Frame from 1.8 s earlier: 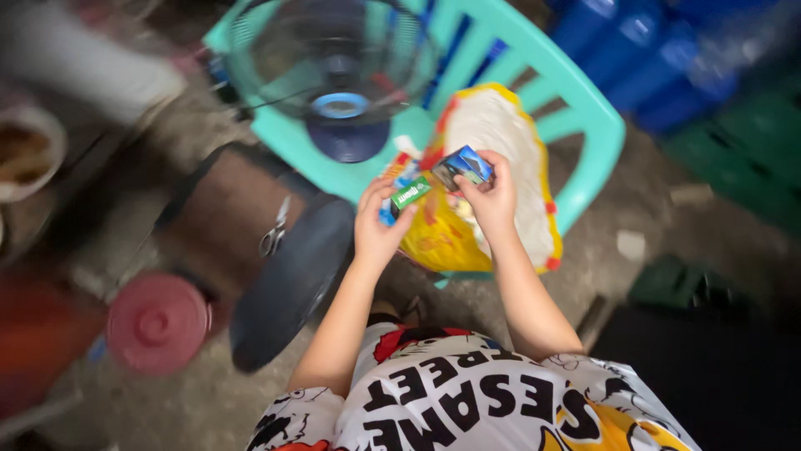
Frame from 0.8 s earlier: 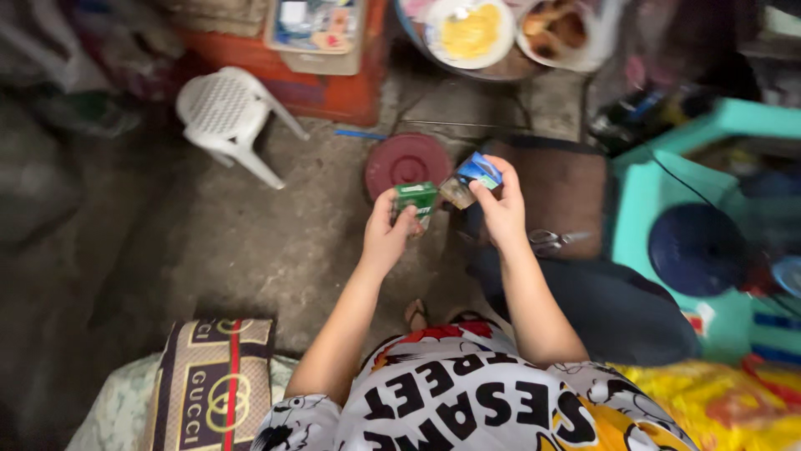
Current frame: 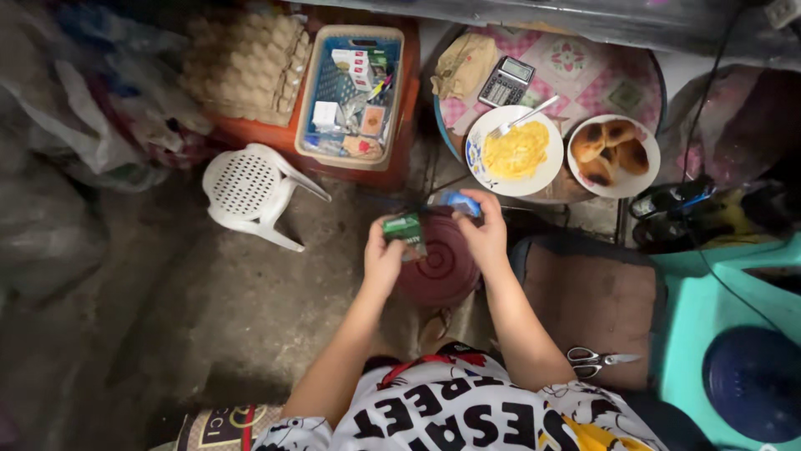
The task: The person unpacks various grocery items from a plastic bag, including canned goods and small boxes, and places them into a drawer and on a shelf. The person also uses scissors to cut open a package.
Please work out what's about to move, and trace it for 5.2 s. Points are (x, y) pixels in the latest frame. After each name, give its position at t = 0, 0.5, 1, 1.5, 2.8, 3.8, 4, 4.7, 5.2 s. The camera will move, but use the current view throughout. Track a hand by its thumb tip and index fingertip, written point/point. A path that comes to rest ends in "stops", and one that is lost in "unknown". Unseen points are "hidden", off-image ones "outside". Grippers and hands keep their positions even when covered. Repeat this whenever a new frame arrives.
blue cigarette pack: (454, 203) (447, 156) (381, 88) (380, 59) hidden hidden hidden hidden hidden
green cigarette pack: (404, 233) (389, 195) (355, 163) (332, 148) (356, 101) (423, 126) (435, 109) (450, 109) (444, 73)
bunch of pink and yellow markers: (380, 90) (380, 90) (380, 90) (380, 90) (380, 90) (380, 90) (404, 81) hidden hidden
left hand: (400, 245)/(398, 221) (365, 162)/(391, 167) (336, 129)/(357, 134) (313, 118)/(335, 124) (346, 89)/(349, 86) (353, 120)/(350, 104) (404, 119)/(407, 106) (427, 106)/(428, 102) (410, 82)/(413, 76)
right hand: (457, 217)/(465, 197) (449, 171)/(462, 156) (383, 99)/(386, 81) (381, 63)/(381, 47) (360, 92)/(365, 76) (427, 122)/(439, 125) (439, 110)/(447, 111) (453, 114)/(459, 108) (437, 78)/(450, 59)

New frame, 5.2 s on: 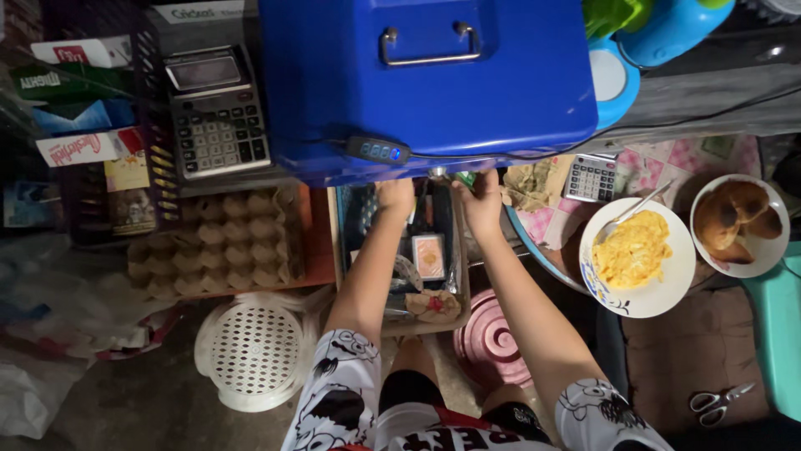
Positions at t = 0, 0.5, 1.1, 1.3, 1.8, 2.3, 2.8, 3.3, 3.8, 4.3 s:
green cigarette pack: (466, 179) (427, 168) (411, 170) (407, 170) hidden hidden hidden hidden hidden (414, 145)
bunch of pink and yellow markers: hidden hidden hidden hidden hidden (430, 185) (461, 183) (380, 171) stops
left hand: (406, 172)/(406, 163) (410, 185)/(407, 167) (407, 180)/(395, 160) (406, 180)/(391, 158) (403, 175)/(388, 160) (429, 190)/(426, 184) (448, 198)/(433, 179) (416, 214)/(386, 194) (416, 191)/(413, 191) (401, 183)/(395, 181)
right hand: (456, 184)/(472, 165) (457, 157)/(463, 146) (434, 158)/(433, 154) (431, 168)/(425, 159) (420, 164)/(416, 150) (460, 227)/(452, 211) (485, 231)/(479, 218) (464, 230)/(457, 220) (455, 228)/(450, 222) (447, 232)/(441, 220)

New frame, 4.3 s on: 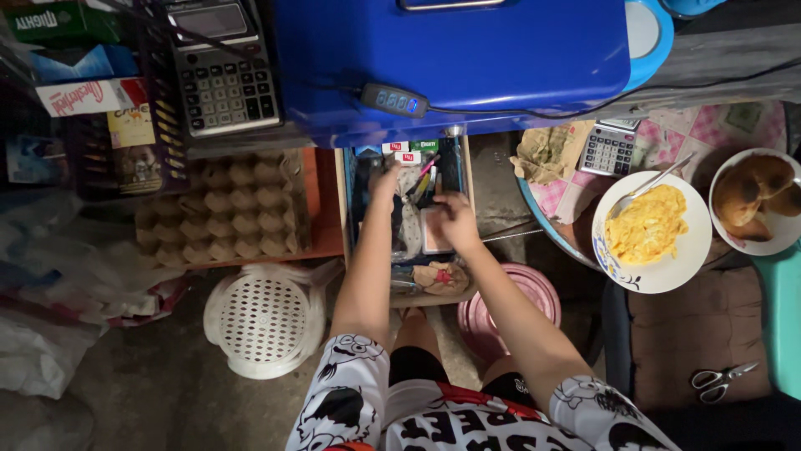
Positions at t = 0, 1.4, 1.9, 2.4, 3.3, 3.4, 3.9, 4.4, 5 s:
dotted clear plastic wrapper: (408, 225) (396, 238) (411, 238) (409, 242) (345, 268) (345, 268) (345, 268) hidden hidden
left hand: (399, 160)/(394, 158) (364, 222)/(357, 215) (361, 220)/(358, 210) (378, 226)/(369, 211) (393, 228)/(389, 216) (407, 236)/(406, 223) (602, 403)/(611, 391) outside outside
right hand: (443, 212)/(437, 199) (419, 243)/(409, 228) (401, 171)/(400, 162) (398, 194)/(402, 186) (394, 231)/(388, 228) (408, 241)/(402, 237) (580, 394)/(579, 382) outside outside

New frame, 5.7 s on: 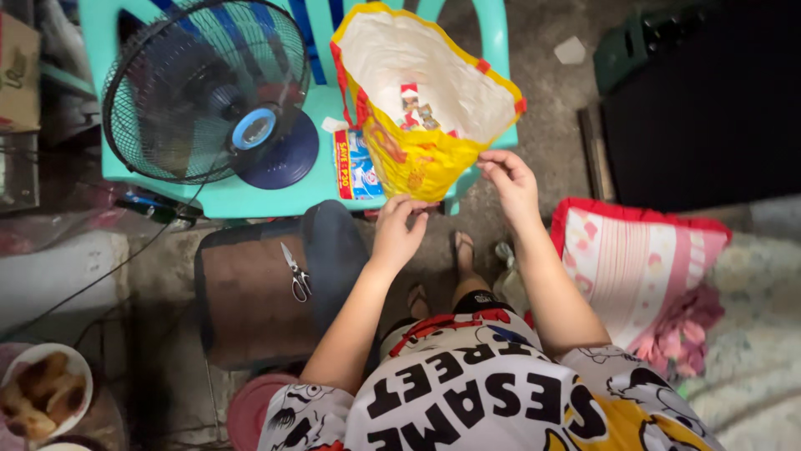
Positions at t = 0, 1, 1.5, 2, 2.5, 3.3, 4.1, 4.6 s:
red and white cigarette pack: (409, 96) (409, 96) (409, 96) (409, 96) (409, 96) (409, 96) (417, 102) (419, 115)
red and white cigarette pack: hidden (396, 139) (396, 139) (398, 137) (411, 138) (379, 131) (401, 130) (397, 121)
red and white cigarette pack: hidden (446, 136) hidden hidden hidden (429, 130) (422, 114) (417, 107)
yellow shopping bag: (423, 110) (443, 73) (460, 9) stops
left hand: (425, 215)/(421, 203) (445, 183)/(424, 165) (423, 160)/(404, 140) (422, 154)/(405, 139) (424, 143)/(401, 128) (399, 135)/(391, 119) (433, 133)/(414, 123) (428, 127)/(409, 115)
right hand: (488, 165)/(485, 155) (449, 114)/(437, 104) (424, 120)/(426, 116) (441, 131)/(437, 125) (420, 117)/(408, 113) (431, 138)/(422, 122) (411, 117)/(413, 104) (415, 129)/(409, 117)

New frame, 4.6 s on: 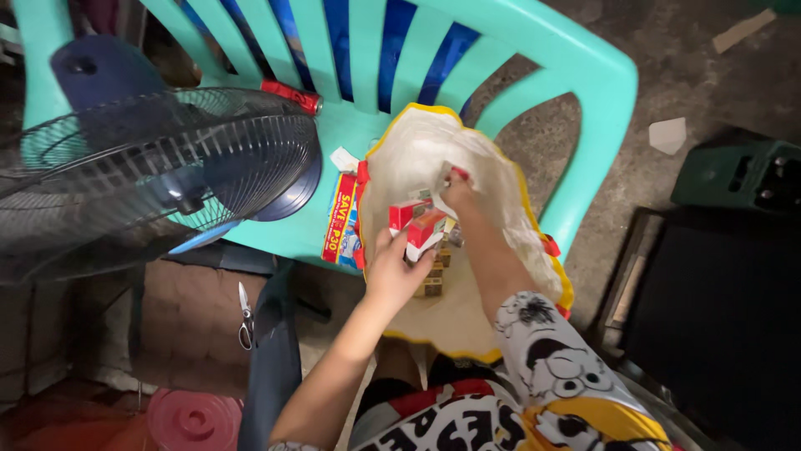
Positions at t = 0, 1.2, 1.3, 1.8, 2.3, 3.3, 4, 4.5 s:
red and white cigarette pack: (453, 179) outside outside outside outside outside outside outside
red and white cigarette pack: (403, 217) outside outside outside outside outside outside outside
red and white cigarette pack: (425, 232) (311, 446) outside outside outside outside outside outside
left hand: (430, 255)/(416, 227) (356, 423)/(283, 414) outside outside outside outside outside outside
right hand: (441, 190)/(443, 172) (375, 407)/(354, 372) (336, 431)/(302, 402) outside outside outside outside outside

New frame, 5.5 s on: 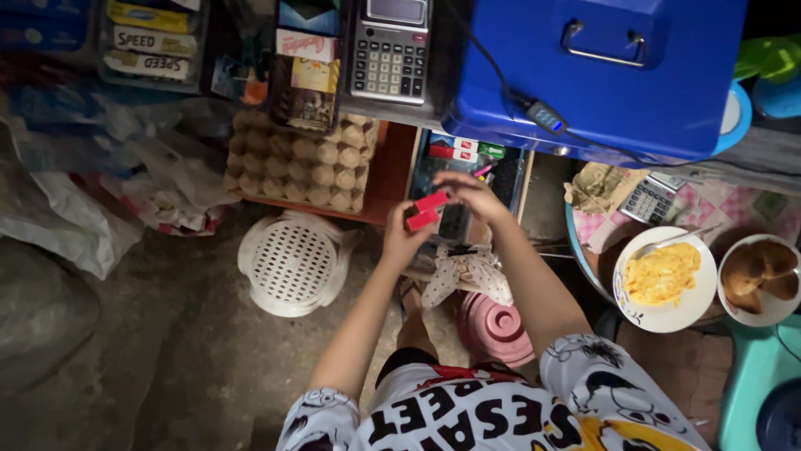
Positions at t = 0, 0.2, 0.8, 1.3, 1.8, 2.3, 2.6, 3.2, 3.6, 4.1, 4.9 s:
red and white cigarette pack: (432, 200) (441, 198) (464, 157) (447, 153) (447, 153) (447, 153) (447, 153) (447, 153) (447, 153) (447, 153) hidden
red and white cigarette pack: (422, 220) (426, 213) (412, 210) (418, 204) (421, 201) (444, 180) (441, 165) (410, 187) (410, 187) (410, 187) hidden
left hand: (431, 225)/(412, 204) (434, 220)/(419, 197) (417, 225)/(405, 211) (419, 225)/(409, 212) (416, 221)/(407, 207) (416, 208)/(406, 186) (405, 217)/(398, 201) (402, 221)/(393, 202) (423, 233)/(417, 214) (515, 353)/(523, 339) outside
right hand: (452, 191)/(443, 173) (451, 207)/(443, 188) (441, 170)/(450, 164) (447, 172)/(443, 164) (443, 193)/(441, 180) (435, 201)/(441, 185) (430, 182)/(444, 170) (413, 172)/(435, 162) (434, 211)/(429, 196) (568, 406)/(572, 380) outside

